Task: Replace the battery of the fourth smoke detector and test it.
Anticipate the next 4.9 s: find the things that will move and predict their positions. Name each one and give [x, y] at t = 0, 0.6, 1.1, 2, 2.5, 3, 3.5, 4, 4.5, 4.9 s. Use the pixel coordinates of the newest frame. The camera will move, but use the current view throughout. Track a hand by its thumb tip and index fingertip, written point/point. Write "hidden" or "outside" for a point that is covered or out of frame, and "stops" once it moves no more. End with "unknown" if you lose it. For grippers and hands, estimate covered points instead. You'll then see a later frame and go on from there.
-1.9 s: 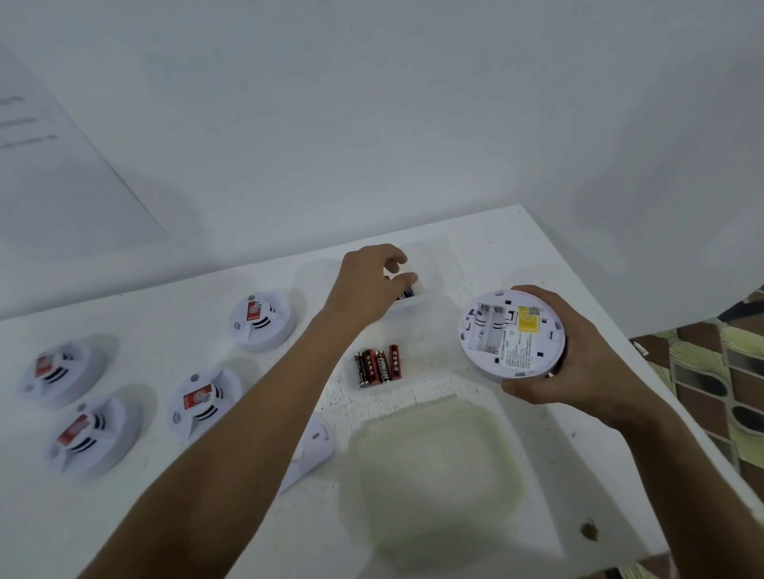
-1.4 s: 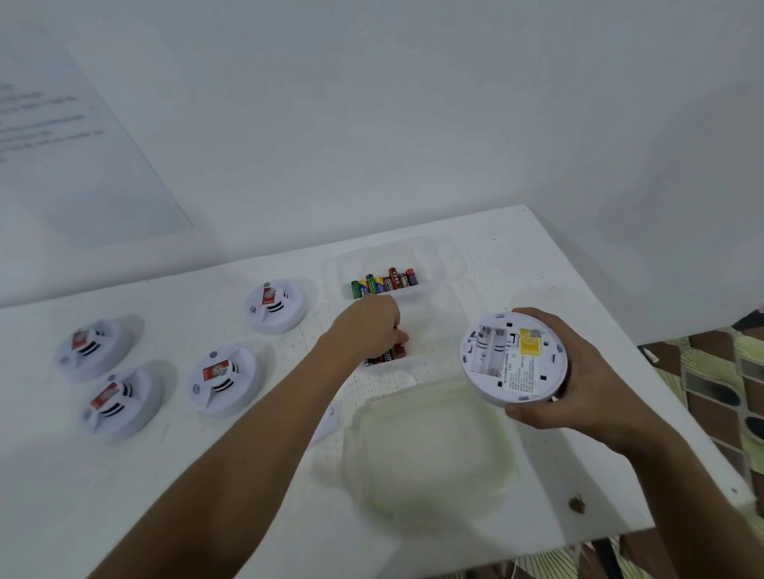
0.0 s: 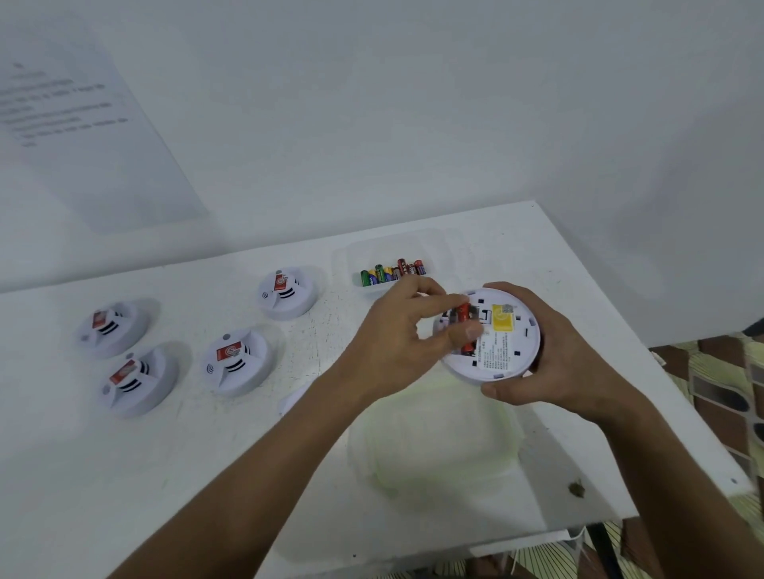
white round smoke detector: [489, 334] [477, 333] [512, 314] [503, 314] [468, 326] [418, 346] [382, 361] [408, 351] [375, 365] [288, 370]
white plastic mounting plate: [295, 398] [295, 398] [295, 398] [295, 398] [295, 398] [300, 401] [306, 404] [311, 406] [293, 376] [263, 367]
red AA battery: [467, 331] [460, 332] [509, 310] [496, 304] [458, 322] [403, 352] [361, 374] [387, 363] [349, 377] hidden
black and red AA battery: [395, 337] [395, 337] [395, 337] [389, 301] [434, 323] [387, 349] [351, 370] [378, 359] [346, 375] hidden
left hand: [477, 333]/[469, 297] [463, 381]/[460, 314] [396, 328]/[384, 311] [394, 297]/[384, 291] [436, 328]/[437, 307] [404, 372]/[356, 308] [355, 382]/[318, 343] [320, 429]/[290, 391] [313, 410]/[277, 374] [277, 405]/[263, 343]
right hand: [484, 390]/[477, 294] [477, 380]/[457, 295] [528, 365]/[492, 285] [511, 363]/[486, 283] [475, 378]/[450, 290] [434, 401]/[397, 313] [402, 417]/[358, 333] [430, 406]/[384, 320] [399, 419]/[353, 336] [300, 423]/[271, 331]

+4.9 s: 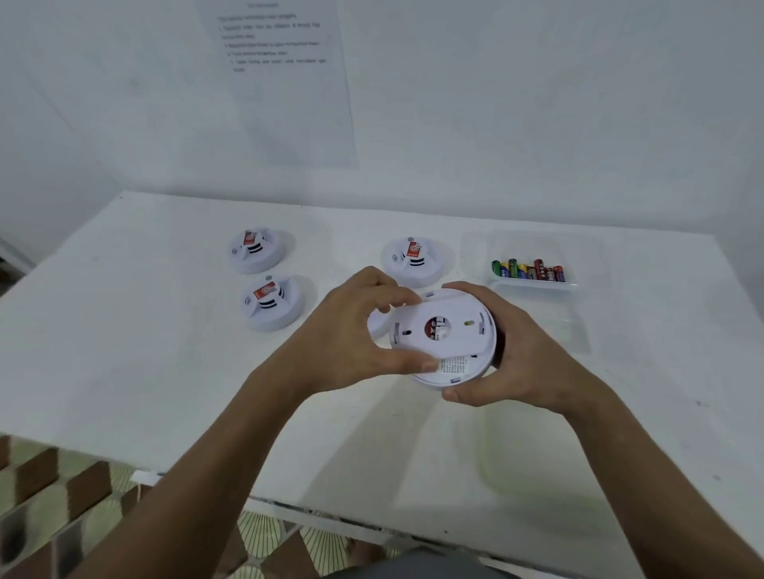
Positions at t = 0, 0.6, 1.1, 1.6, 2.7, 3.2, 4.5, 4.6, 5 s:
white round smoke detector: [445, 338] [383, 330] [357, 336] [356, 335] [346, 331] [334, 330] [332, 312] [333, 312] [338, 307]
white plastic mounting plate: [438, 328] [385, 326] [361, 329] [363, 331] hidden hidden hidden hidden hidden
left hand: [434, 368]/[427, 305] [349, 358]/[374, 302] [333, 363]/[354, 306] [333, 347]/[348, 281] [324, 374]/[343, 294] [318, 369]/[339, 294] [312, 346]/[332, 273] [315, 346]/[332, 274] [318, 340]/[335, 269]
right hand: [446, 392]/[436, 296] [379, 382]/[387, 293] [356, 388]/[359, 296] [354, 394]/[363, 293] [350, 390]/[362, 291] [334, 383]/[348, 285] [335, 364]/[352, 276] [336, 364]/[353, 276] [340, 358]/[361, 272]

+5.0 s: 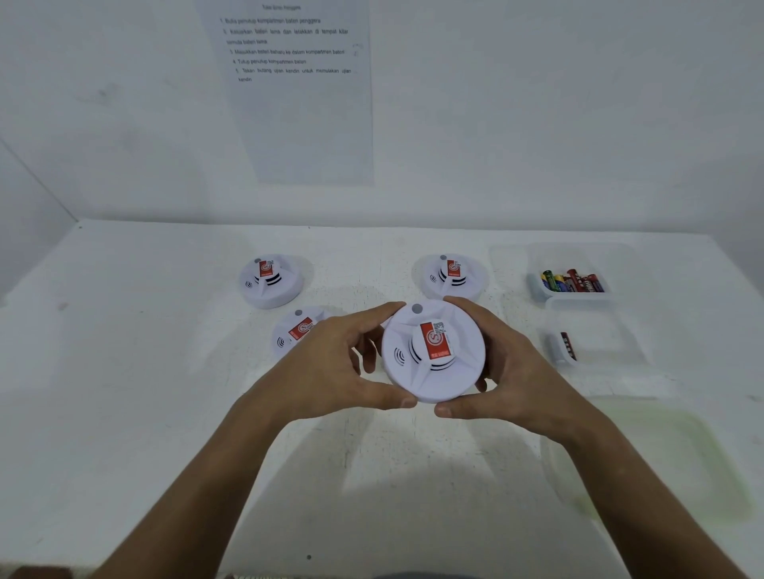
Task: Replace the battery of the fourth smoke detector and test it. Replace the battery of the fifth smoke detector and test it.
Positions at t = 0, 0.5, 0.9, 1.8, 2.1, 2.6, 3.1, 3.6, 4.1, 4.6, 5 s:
white round smoke detector: [433, 350] [432, 349] [432, 351] [426, 350] [414, 341] [365, 267] [360, 273] stops
white round smoke detector: [451, 277] [451, 277] [451, 277] [451, 277] [451, 277] [451, 277] [451, 277] [451, 277] [455, 277] [558, 285] [606, 296]
white plastic mounting plate: hidden hidden hidden hidden hidden hidden hidden hidden hidden [549, 282] [610, 292]
left hand: [419, 392]/[425, 306] [418, 389]/[423, 306] [417, 390]/[422, 304] [413, 390]/[416, 307] [401, 381]/[403, 300] [355, 295]/[359, 260] [344, 295]/[339, 271] [436, 286]/[430, 240] [445, 310]/[438, 276] [514, 296]/[523, 239] [588, 335]/[590, 261]
right hand: [435, 407]/[438, 305] [433, 406]/[436, 306] [433, 406]/[437, 308] [427, 405]/[429, 309] [414, 393]/[418, 299] [362, 304]/[370, 250] [362, 298]/[373, 264] [467, 294]/[477, 265] [448, 310]/[462, 276] [559, 338]/[552, 247] [620, 363]/[597, 260]

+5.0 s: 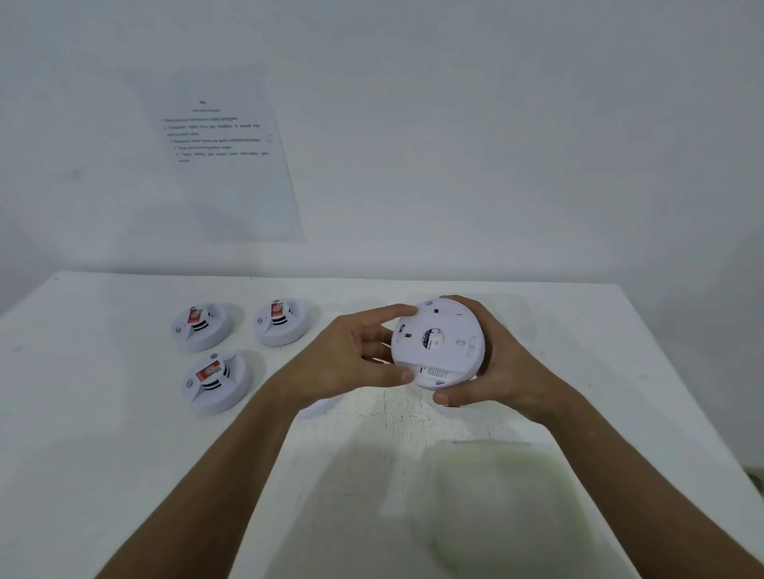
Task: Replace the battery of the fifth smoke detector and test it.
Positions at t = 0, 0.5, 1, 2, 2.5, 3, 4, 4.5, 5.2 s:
white round smoke detector: [438, 343] [428, 365] [425, 382] [415, 400] [423, 398] [421, 392] [463, 402] [497, 408] [521, 406]
white plastic mounting plate: [433, 339] [426, 358] [421, 373] [412, 390] [420, 391] [407, 383] [370, 453] stops
orange-red AA battery: hidden hidden hidden hidden hidden hidden [433, 397] [474, 400] [503, 392]
black Eveready AA battery: hidden hidden hidden hidden hidden hidden [447, 398] [481, 403] [503, 401]
left hand: [410, 378]/[418, 312] [404, 390]/[415, 331] [399, 408]/[408, 347] [401, 437]/[397, 380] [407, 432]/[407, 371] [399, 429]/[390, 375] [434, 411]/[437, 369] [471, 421]/[473, 383] [495, 416]/[522, 362]
right hand: [437, 403]/[431, 311] [428, 436]/[423, 322] [423, 444]/[414, 341] [413, 450]/[402, 359] [425, 453]/[411, 359] [424, 446]/[410, 355] [465, 464]/[450, 361] [497, 462]/[484, 367] [525, 461]/[507, 367]

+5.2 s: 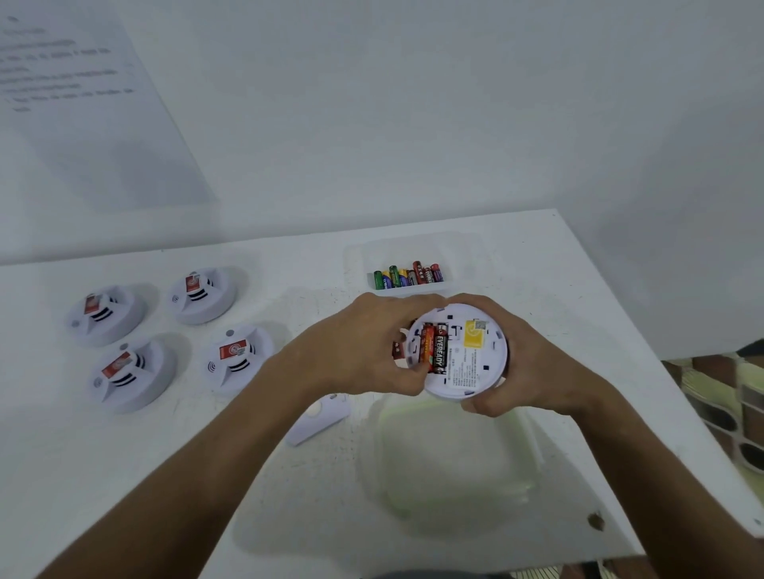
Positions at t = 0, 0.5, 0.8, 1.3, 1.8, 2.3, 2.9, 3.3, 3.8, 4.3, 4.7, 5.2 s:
white round smoke detector: [458, 351] [467, 349] [480, 333] [498, 324] [537, 312] [528, 310] [501, 319] [495, 322] [498, 313] [512, 313] [511, 314] [497, 323]
orange-red AA battery: [427, 345] [436, 345] [448, 328] [464, 295] [448, 264] stops
black Eveready AA battery: [441, 349] [449, 346] [462, 329] [481, 319] [521, 307] [512, 304] [484, 314] [479, 319] [473, 296] [433, 238] [444, 269] [445, 268]
left hand: [430, 368]/[454, 305] [430, 352]/[453, 302] [455, 355]/[455, 327] [455, 288]/[467, 299] [441, 252]/[441, 250] [446, 248]/[457, 243] [481, 343]/[492, 291] [479, 347]/[487, 297] [491, 306]/[471, 281] [439, 227]/[434, 222] [447, 254]/[437, 246] [405, 321]/[400, 308]
right hand: [465, 406]/[442, 313] [476, 400]/[448, 313] [479, 385]/[463, 298] [496, 371]/[487, 286] [534, 360]/[527, 279] [522, 360]/[520, 276] [495, 368]/[491, 277] [489, 373]/[486, 280] [490, 358]/[487, 276] [504, 356]/[507, 281] [500, 358]/[507, 280] [491, 372]/[488, 288]

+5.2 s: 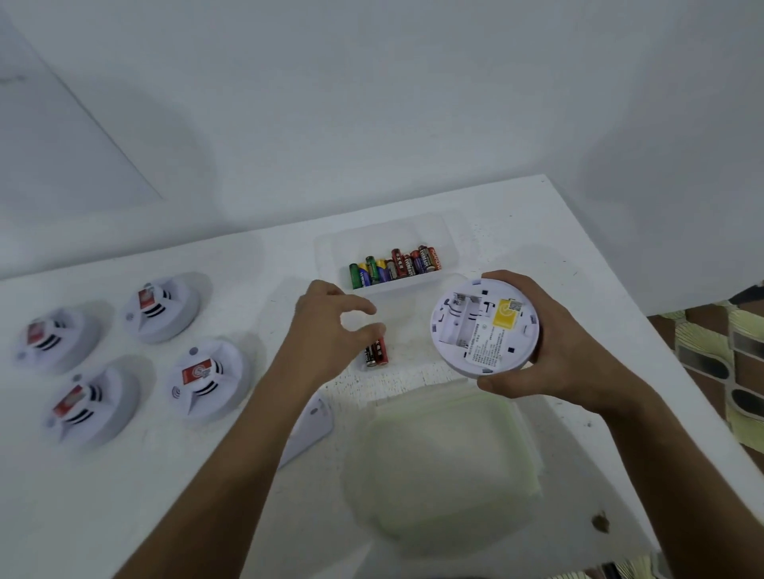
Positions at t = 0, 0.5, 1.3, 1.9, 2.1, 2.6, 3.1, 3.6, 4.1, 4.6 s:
white round smoke detector: [485, 327] [480, 335] [477, 339] [454, 350] [456, 357] [459, 357] [476, 343] [474, 348] [458, 349] [394, 376]
red AA battery: [381, 350] [380, 343] [374, 318] [430, 351] [435, 356] [439, 358] [458, 339] [457, 346] [440, 347] [374, 377]
black and red AA battery: [371, 353] [371, 353] [371, 353] [371, 353] [371, 353] [371, 353] [371, 353] [372, 347] [368, 322] [352, 392]
left hand: [385, 326]/[379, 310] [385, 337]/[377, 319] [379, 311]/[369, 304] [441, 333]/[440, 302] [457, 431]/[447, 313] [449, 417]/[451, 331] [373, 338]/[370, 320] [383, 345]/[371, 318] [374, 311]/[365, 306] [360, 412]/[352, 407]
right hand: [481, 385]/[473, 285] [480, 393]/[467, 293] [476, 399]/[461, 298] [460, 414]/[435, 300] [458, 419]/[434, 302] [463, 414]/[435, 304] [486, 407]/[458, 298] [479, 410]/[456, 309] [465, 413]/[440, 307] [408, 445]/[373, 331]

